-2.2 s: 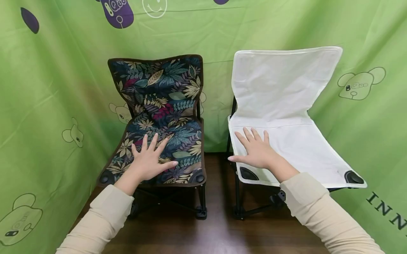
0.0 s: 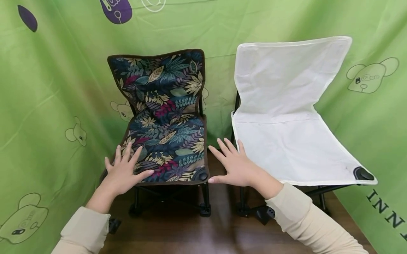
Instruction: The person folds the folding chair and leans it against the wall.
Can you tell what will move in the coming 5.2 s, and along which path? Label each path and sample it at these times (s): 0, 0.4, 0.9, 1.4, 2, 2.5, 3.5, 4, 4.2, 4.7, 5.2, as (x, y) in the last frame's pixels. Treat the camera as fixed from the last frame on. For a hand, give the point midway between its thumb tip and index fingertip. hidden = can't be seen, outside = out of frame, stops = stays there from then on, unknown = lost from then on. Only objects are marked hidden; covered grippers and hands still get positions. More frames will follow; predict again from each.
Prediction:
right hand: (219, 162) (215, 166) (211, 172) unknown

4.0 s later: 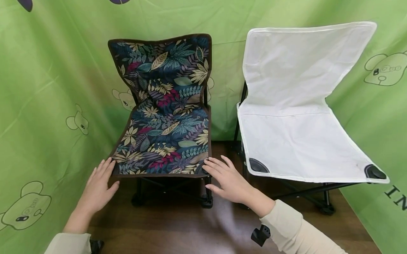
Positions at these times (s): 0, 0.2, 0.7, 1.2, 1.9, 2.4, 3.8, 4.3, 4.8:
left hand: (129, 170) (127, 170) (125, 170) (125, 170) (123, 170) (124, 168) (125, 164) (125, 163) (124, 160)
right hand: (215, 176) (216, 175) (217, 173) (218, 172) (218, 173) (217, 171) (214, 166) (214, 164) (211, 163)

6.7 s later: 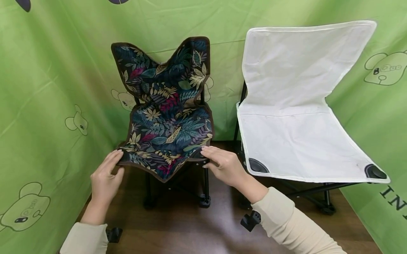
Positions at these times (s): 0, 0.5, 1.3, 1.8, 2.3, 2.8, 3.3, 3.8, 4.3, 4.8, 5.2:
dark leaf-patterned folding chair: (169, 119) (170, 118) (168, 119) (168, 119) (168, 119) (162, 118) (159, 117) stops
left hand: (132, 158) (134, 156) (135, 153) (137, 151) (139, 149) (137, 146) (137, 143) (138, 142) (140, 142) (142, 140) (143, 139)
right hand: (213, 159) (213, 157) (208, 154) (206, 152) (203, 149) (197, 148) (192, 146) (192, 145) (192, 144) (190, 143) (187, 141)

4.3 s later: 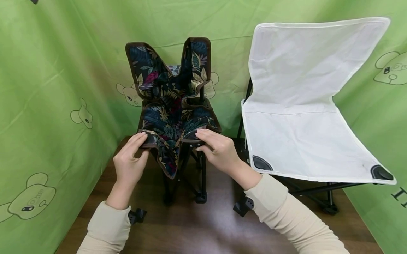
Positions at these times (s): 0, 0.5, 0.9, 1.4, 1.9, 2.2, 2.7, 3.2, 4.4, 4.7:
left hand: (157, 140) (160, 138) (161, 137) (162, 133) (167, 131) (167, 129) (168, 130) (169, 130) (167, 134) (165, 135)
right hand: (206, 140) (205, 139) (202, 137) (197, 134) (197, 131) (194, 130) (192, 131) (192, 131) (194, 134) (196, 134)

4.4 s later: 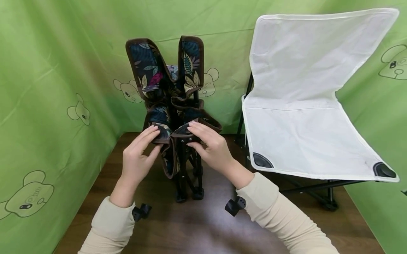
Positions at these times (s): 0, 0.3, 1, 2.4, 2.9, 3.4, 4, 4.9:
left hand: (170, 137) (169, 139) (159, 147) (170, 170) (175, 173) (178, 174) (181, 175) (187, 175)
right hand: (198, 137) (200, 137) (208, 143) (212, 166) (213, 168) (213, 166) (211, 170) (209, 170)

